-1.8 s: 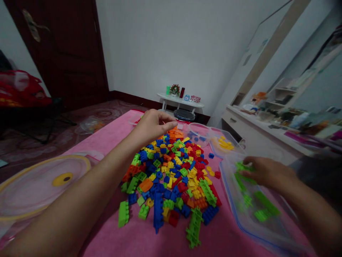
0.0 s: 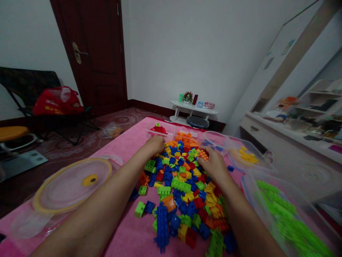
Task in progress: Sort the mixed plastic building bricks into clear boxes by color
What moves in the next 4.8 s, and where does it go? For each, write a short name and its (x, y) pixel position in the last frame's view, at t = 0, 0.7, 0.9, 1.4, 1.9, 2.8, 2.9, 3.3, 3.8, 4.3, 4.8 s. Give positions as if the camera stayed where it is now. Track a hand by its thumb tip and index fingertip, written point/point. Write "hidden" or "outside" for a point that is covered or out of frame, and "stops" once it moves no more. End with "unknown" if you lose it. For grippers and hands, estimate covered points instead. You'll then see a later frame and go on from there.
bunch of red bricks: hidden hidden hidden hidden hidden hidden hidden hidden (207, 160) (193, 155) (195, 168)
left hand: (162, 147)/(165, 142) (173, 144)/(175, 141) (173, 146)/(175, 143) (188, 143)/(187, 144) (184, 134)/(185, 134) (184, 156)/(188, 156) (185, 157)/(188, 158) (185, 155)/(186, 155) (187, 154)/(187, 154) (193, 143)/(197, 147) (197, 171)/(201, 166)
right hand: (200, 157)/(198, 148) (201, 154)/(199, 145) (202, 154)/(200, 146) (204, 145)/(202, 145) (204, 145)/(203, 144) (194, 171)/(189, 164) (192, 170)/(187, 166) (212, 159)/(211, 156) (203, 162)/(204, 158) (201, 146)/(201, 141) (205, 146)/(202, 145)

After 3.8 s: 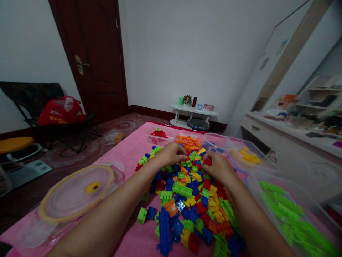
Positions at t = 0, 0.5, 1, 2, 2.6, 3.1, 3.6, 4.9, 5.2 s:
small green brick: (158, 129) (158, 129) (158, 129) hidden hidden (262, 164) hidden hidden hidden
bunch of red bricks: (207, 162) (193, 158) (195, 171) hidden hidden hidden hidden hidden hidden
left hand: (187, 157)/(188, 157) (192, 146)/(196, 150) (197, 174)/(201, 169) (159, 132)/(161, 131) (207, 148)/(202, 139) (187, 148)/(188, 148) (191, 157)/(191, 158) (193, 152)/(193, 155) (193, 160)/(193, 160)
right hand: (204, 164)/(204, 160) (200, 149)/(200, 144) (203, 148)/(201, 148) (195, 154)/(193, 154) (198, 152)/(195, 145) (257, 170)/(263, 171) (222, 191)/(218, 181) (211, 179)/(202, 173) (210, 196)/(200, 189)

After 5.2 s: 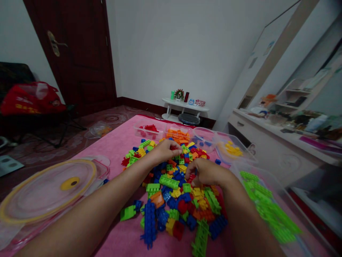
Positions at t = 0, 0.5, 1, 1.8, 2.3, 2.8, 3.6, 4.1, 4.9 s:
bunch of red bricks: (191, 177) (194, 174) (174, 148) hidden hidden hidden hidden hidden hidden
bunch of red bricks: hidden hidden hidden (199, 159) (193, 159) (198, 158) (191, 151) (186, 147) (178, 160)
left hand: (182, 152)/(181, 152) (185, 149)/(182, 153) (175, 136)/(181, 142) (184, 146)/(186, 145) (179, 154)/(178, 151) (176, 161)/(177, 157) (174, 161)/(174, 159) (181, 139)/(189, 145) (181, 141)/(193, 145)
right hand: (196, 186)/(187, 180) (197, 182)/(191, 179) (196, 142)/(193, 139) (200, 162)/(199, 155) (192, 163)/(190, 158) (192, 163)/(195, 164) (188, 165)/(183, 163) (187, 147)/(185, 142) (185, 152)/(183, 152)

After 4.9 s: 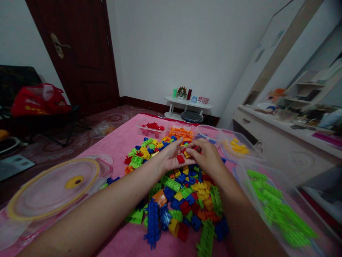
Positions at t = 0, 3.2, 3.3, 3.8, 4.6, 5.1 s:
flat orange studded brick: hidden hidden hidden (186, 157) (202, 132) (178, 123)
left hand: (184, 139)/(196, 142) (172, 157)/(175, 157) (168, 155)/(173, 155) (180, 143)/(184, 140) (185, 134)/(187, 139) (179, 118)/(181, 121)
right hand: (188, 150)/(186, 150) (192, 155)/(191, 155) (182, 160)/(177, 157) (192, 156)/(185, 152) (206, 135)/(207, 130) (211, 131)/(208, 130)

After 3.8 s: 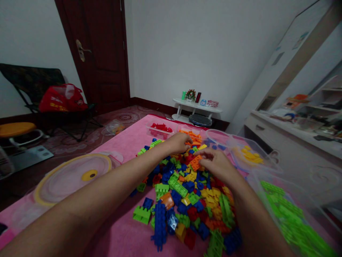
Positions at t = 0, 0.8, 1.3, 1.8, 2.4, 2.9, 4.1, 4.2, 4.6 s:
flat orange studded brick: (196, 162) (214, 137) (187, 127) hidden hidden hidden hidden hidden hidden
curved orange brick: (167, 201) (167, 201) (167, 201) (167, 201) (168, 201) (186, 163) hidden hidden hidden
left hand: (189, 148)/(193, 144) (195, 138)/(196, 144) (189, 122)/(191, 125) (190, 124)/(189, 127) (180, 151)/(182, 150) (182, 148)/(185, 149) (192, 138)/(193, 135) (190, 145)/(191, 143) (188, 157)/(190, 155)
right hand: (201, 162)/(194, 157) (218, 141)/(219, 136) (224, 137)/(221, 136) (217, 141)/(214, 141) (175, 206)/(162, 199) (187, 163)/(182, 158) (213, 153)/(211, 150) (214, 161)/(212, 158) (217, 168)/(215, 166)

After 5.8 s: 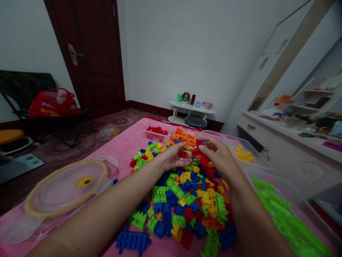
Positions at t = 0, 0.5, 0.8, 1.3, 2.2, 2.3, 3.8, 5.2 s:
bunch of red bricks: (197, 151) (186, 154) (183, 153) (156, 120) hidden hidden hidden hidden
left hand: (187, 144)/(192, 150) (186, 141)/(196, 152) (187, 146)/(192, 149) (161, 112)/(160, 114) (181, 165)/(177, 163) (178, 164)/(177, 164) (190, 146)/(198, 158) (176, 143)/(176, 144)
right hand: (199, 147)/(196, 141) (192, 146)/(191, 143) (200, 145)/(198, 143) (204, 145)/(202, 146) (207, 170)/(206, 166) (208, 167)/(207, 165) (194, 149)/(189, 145) (195, 168)/(192, 165)

